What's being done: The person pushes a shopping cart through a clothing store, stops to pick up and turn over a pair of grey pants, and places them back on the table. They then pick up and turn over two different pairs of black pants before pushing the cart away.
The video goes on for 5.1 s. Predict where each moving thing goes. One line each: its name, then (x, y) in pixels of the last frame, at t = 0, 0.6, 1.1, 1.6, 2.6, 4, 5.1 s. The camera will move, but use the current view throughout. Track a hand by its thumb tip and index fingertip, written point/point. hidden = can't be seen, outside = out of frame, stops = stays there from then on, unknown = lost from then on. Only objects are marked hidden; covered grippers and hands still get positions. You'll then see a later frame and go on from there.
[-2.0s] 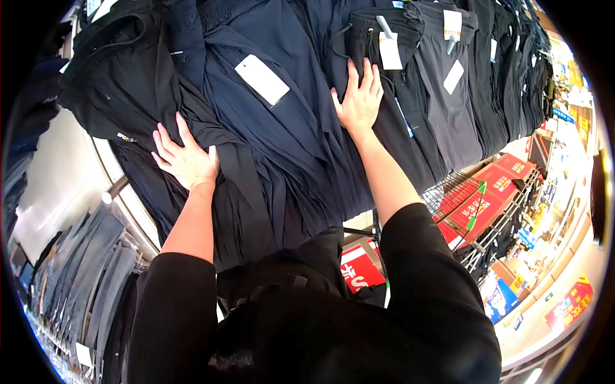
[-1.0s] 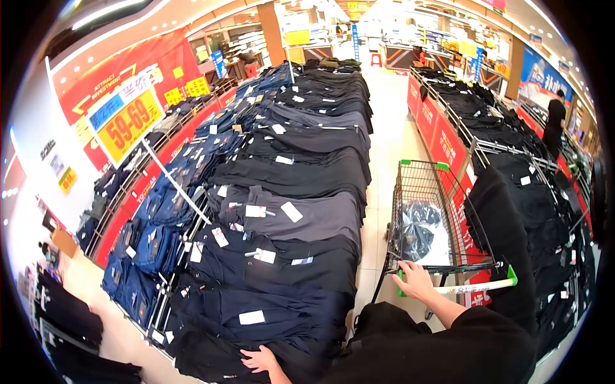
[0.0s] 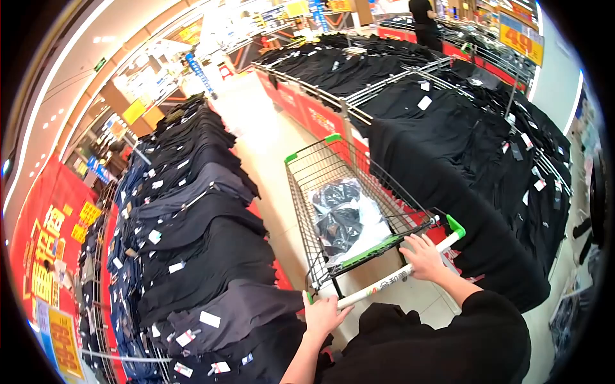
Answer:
shopping cart with green trim: (354, 213) (356, 219) (346, 224) (336, 226) (334, 221) (317, 185) (296, 174)
left hand: (351, 306)/(335, 303) (352, 303)/(338, 304) (334, 314)/(324, 313) (321, 317)/(312, 316) (315, 315)/(305, 316) (301, 259)/(298, 260) (274, 229)/(272, 229)
right hand: (407, 273)/(400, 252) (416, 264)/(418, 261) (403, 275)/(407, 274) (391, 279)/(394, 279) (382, 279)/(386, 279) (361, 213)/(363, 213) (333, 193)/(334, 192)

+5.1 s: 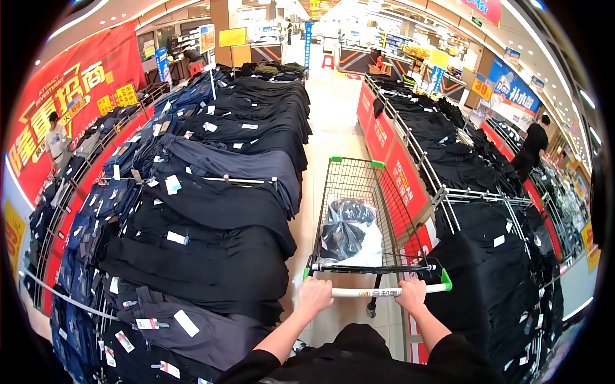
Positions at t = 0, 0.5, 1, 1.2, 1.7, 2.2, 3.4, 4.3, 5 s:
shopping cart with green trim: (361, 228) (355, 216) (352, 209) (354, 208) (348, 209) (337, 200) stops
grey drawstring pants: (197, 331) (197, 331) (197, 331) (197, 331) (197, 331) (197, 331) (189, 331) (178, 325) (203, 315)
left hand: (327, 293)/(324, 292) (320, 277)/(316, 274) (317, 264)/(310, 261) (319, 258)/(313, 254) (308, 312)/(295, 296) (255, 335)/(247, 336) (164, 335)/(159, 353) (187, 343)/(170, 313) (197, 326)/(211, 313)
right hand: (400, 291)/(401, 291) (387, 286)/(396, 278) (377, 278)/(379, 277) (378, 268)/(381, 267) (379, 250)/(376, 240) (322, 287)/(316, 282) (233, 301)/(224, 295) (202, 323)/(186, 300) (210, 304)/(207, 303)

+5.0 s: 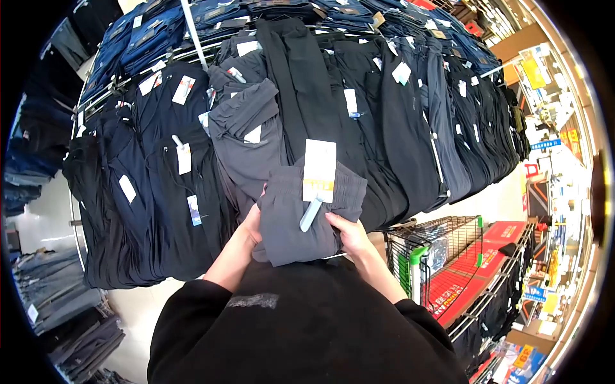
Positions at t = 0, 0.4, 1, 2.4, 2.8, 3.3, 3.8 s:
grey drawstring pants: (306, 213) (317, 217) (313, 208) (323, 239) (310, 212) (286, 198) (255, 168)
left hand: (275, 191)/(297, 196) (264, 197)/(291, 199) (208, 203)/(255, 146) (292, 273)/(288, 253) (289, 233)/(283, 157) (258, 186)/(268, 176) (223, 111)/(212, 117)
right hand: (324, 213)/(317, 201) (334, 221)/(328, 205) (407, 203)/(380, 185) (351, 252)/(340, 225) (339, 234)/(337, 211) (328, 191)/(325, 167) (346, 202)/(353, 192)

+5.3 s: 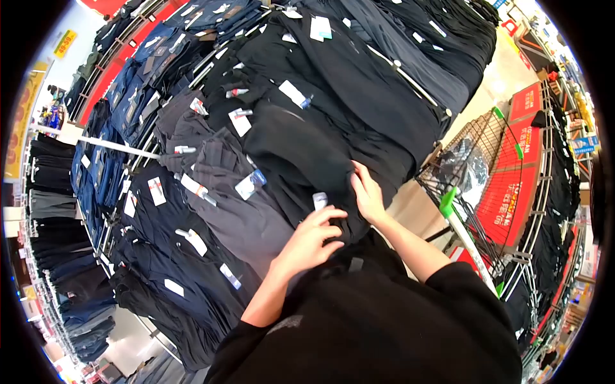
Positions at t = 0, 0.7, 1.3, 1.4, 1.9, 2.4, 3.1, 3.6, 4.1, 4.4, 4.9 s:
black drawstring pants: (306, 168) (339, 226) (352, 236) (360, 248) (352, 263) (366, 250) (355, 253) (325, 260) (308, 213) (291, 154) (445, 217)
left hand: (341, 244)/(333, 238) (350, 275)/(357, 268) (337, 249)/(343, 234) (328, 229)/(316, 192) (320, 254)/(327, 239) (289, 235)/(318, 219) (250, 251)/(274, 236) (301, 250)/(298, 221) (232, 178)/(252, 153) (165, 70)/(187, 57) (433, 140)/(438, 142)
right hand: (353, 176)/(353, 162) (359, 196)/(361, 179) (377, 193)/(361, 198) (372, 201)/(354, 207) (359, 263)/(352, 218) (401, 191)/(382, 182) (411, 202)/(392, 193) (322, 259)/(321, 229) (352, 275)/(354, 239) (355, 227)/(356, 212) (389, 240)/(389, 234)

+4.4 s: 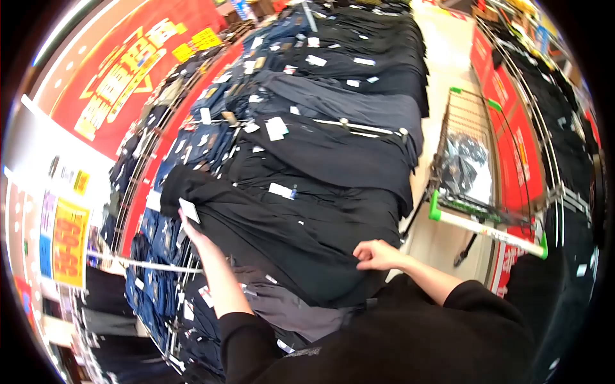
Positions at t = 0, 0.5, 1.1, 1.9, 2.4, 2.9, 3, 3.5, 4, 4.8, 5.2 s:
black drawstring pants: (274, 238) (305, 223) stops
left hand: (181, 208)/(191, 195) (323, 189)/(337, 184) unknown
right hand: (359, 270)/(357, 258) (398, 268)/(398, 262) (443, 280)/(442, 275) (500, 250)/(508, 218) (501, 245)/(500, 230) (503, 240)/(502, 229) (503, 240)/(503, 229) (505, 241)/(506, 230) (507, 248)/(507, 235) (513, 246)/(512, 235) (518, 236)/(511, 222)

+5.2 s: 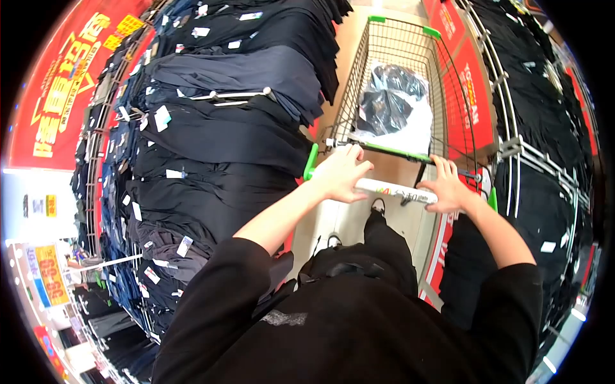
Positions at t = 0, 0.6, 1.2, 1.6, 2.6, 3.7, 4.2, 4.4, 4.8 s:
shopping cart with green trim: (402, 108) (428, 124) (437, 119) (433, 102) (398, 40) outside outside stops
left hand: (364, 196)/(369, 169) (365, 170)/(387, 140) (377, 164)/(392, 141) (384, 153)/(389, 132) (370, 106)/(376, 86) (373, 37)/(378, 28) (379, 22)/(380, 11) (380, 19)/(380, 9) (377, 14)/(377, 6)
right hand: (430, 208)/(422, 188) (439, 192)/(428, 167) (443, 176)/(439, 156) (447, 209)/(433, 199) (448, 132)/(442, 109) (442, 55)/(432, 42) (440, 33)/(430, 21) (440, 29)/(430, 18) (438, 27)/(429, 17)

